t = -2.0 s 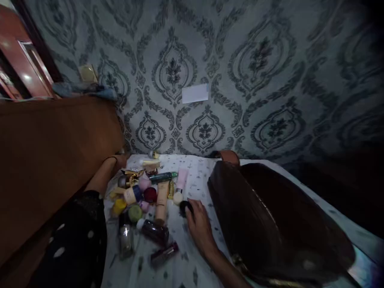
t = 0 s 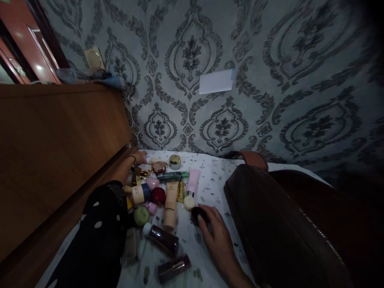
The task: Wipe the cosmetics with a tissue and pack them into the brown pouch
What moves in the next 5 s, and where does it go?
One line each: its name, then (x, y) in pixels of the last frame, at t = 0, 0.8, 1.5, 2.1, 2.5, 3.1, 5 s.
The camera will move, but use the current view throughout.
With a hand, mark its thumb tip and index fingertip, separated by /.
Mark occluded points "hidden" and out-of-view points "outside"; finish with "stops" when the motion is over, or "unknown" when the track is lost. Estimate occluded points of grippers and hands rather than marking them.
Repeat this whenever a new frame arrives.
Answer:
small black-lidded jar: (198, 214) (198, 217) (194, 217) (189, 218) stops
left hand: (148, 159)/(147, 156) (150, 165)/(147, 159) (124, 170)/(125, 172) (133, 185)/(136, 184) (151, 186)/(152, 188) (171, 210)/(170, 214) (37, 239)/(42, 224)
right hand: (199, 215)/(196, 207) (193, 218)/(194, 203) (191, 222)/(192, 204) (157, 274)/(152, 245) outside outside outside

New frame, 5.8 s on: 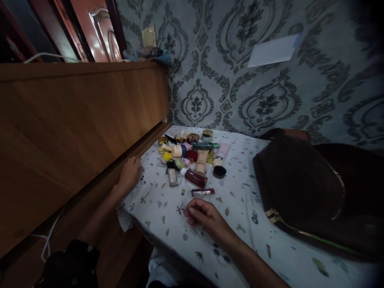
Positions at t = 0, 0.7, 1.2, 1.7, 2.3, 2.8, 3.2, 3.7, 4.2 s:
yellow-lidded jar: (167, 157) (166, 156) (166, 157) (166, 158) (213, 163) (213, 171) stops
white tissue: hidden hidden hidden hidden hidden (224, 122) (226, 187) (220, 184) (218, 184)
left hand: (141, 166)/(143, 161) (173, 157)/(171, 153) (166, 164)/(164, 160) (177, 151)/(172, 150) (218, 143)/(213, 148) (212, 110)/(203, 118) (231, 190)/(224, 188) (183, 155)/(183, 148) unknown
right hand: (188, 207)/(188, 212) (189, 208)/(188, 211) (189, 209)/(188, 212) (192, 208)/(189, 210) (218, 188)/(213, 187) (220, 187)/(219, 175) (218, 192)/(218, 182) (219, 186)/(219, 190) (217, 186)/(216, 188)

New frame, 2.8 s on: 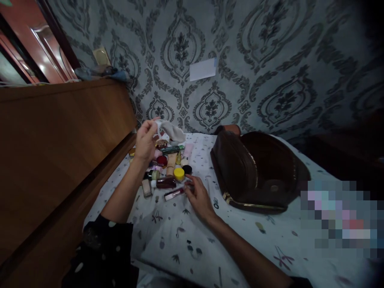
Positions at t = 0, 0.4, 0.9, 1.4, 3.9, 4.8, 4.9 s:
beige jar with navy lid: (146, 161) (146, 161) (146, 162) hidden (132, 170) stops
white tissue: (170, 130) (185, 184) (182, 183) (181, 183) hidden hidden hidden
left hand: (158, 122)/(154, 129) (187, 187)/(184, 186) (152, 164)/(151, 157) unknown
right hand: (185, 186)/(184, 175) (181, 191)/(181, 182) (180, 185)/(183, 188) (180, 186)/(181, 187) (194, 183)/(191, 184) (196, 175)/(195, 181) (195, 174)/(195, 180)

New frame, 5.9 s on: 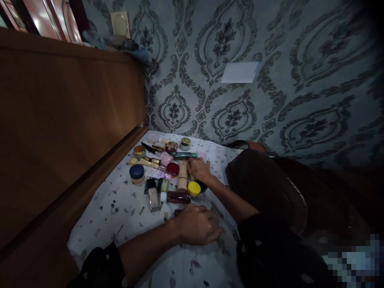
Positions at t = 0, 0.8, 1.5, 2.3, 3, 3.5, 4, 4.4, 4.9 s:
white tissue: hidden hidden hidden hidden hidden hidden (196, 190) (210, 204) (211, 205)
red jar with rose-gold lid: (172, 147) (172, 147) (172, 147) (171, 147) (177, 139) (216, 180) (217, 194) (221, 217) (218, 212)
left hand: (224, 232)/(212, 225) (220, 232)/(210, 226) (220, 229)/(209, 224) (220, 228)/(210, 224) (221, 225)/(210, 222) (218, 231)/(207, 225) (201, 194)/(197, 199) (211, 212)/(214, 209) (215, 216)/(213, 202)
right hand: (189, 166)/(188, 165) (166, 162)/(164, 155) (177, 153)/(178, 156) (169, 149)/(173, 143) (174, 137)/(178, 139) (215, 180)/(219, 183) (219, 195)/(216, 188) (218, 222)/(219, 214) (222, 218)/(216, 206)

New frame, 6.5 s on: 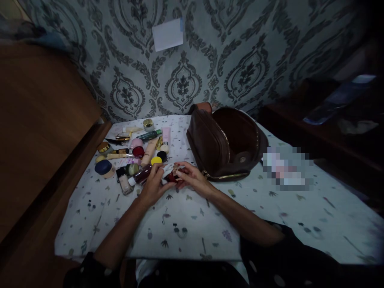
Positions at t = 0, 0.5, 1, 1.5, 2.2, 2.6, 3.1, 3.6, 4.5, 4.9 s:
left hand: (175, 182)/(171, 169) (174, 180)/(172, 165) (170, 175)/(172, 172) (162, 174)/(163, 167) (163, 173)/(169, 169) (166, 174)/(171, 170) (165, 175)/(171, 172) (166, 176)/(173, 173) (168, 178)/(174, 174) (168, 175)/(169, 169)

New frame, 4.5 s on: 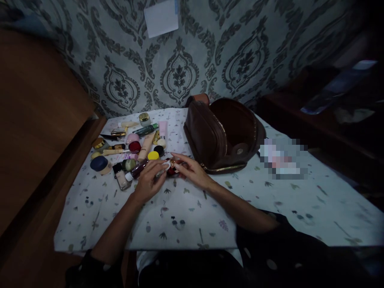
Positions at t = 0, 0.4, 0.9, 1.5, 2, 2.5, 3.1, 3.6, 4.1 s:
left hand: (165, 172)/(171, 168) (165, 169)/(165, 163) (163, 167)/(166, 164) (161, 168)/(166, 165) (161, 169)/(167, 165) (164, 170)/(170, 166) (164, 170)/(170, 166) (163, 168)/(167, 164) (162, 168)/(167, 164)
right hand: (173, 166)/(170, 153) (173, 163)/(170, 162) (174, 168)/(169, 157) (171, 165)/(171, 160) (173, 169)/(171, 158) (173, 169)/(172, 155) (172, 162)/(175, 164) (169, 168)/(172, 163) (169, 171)/(176, 164)

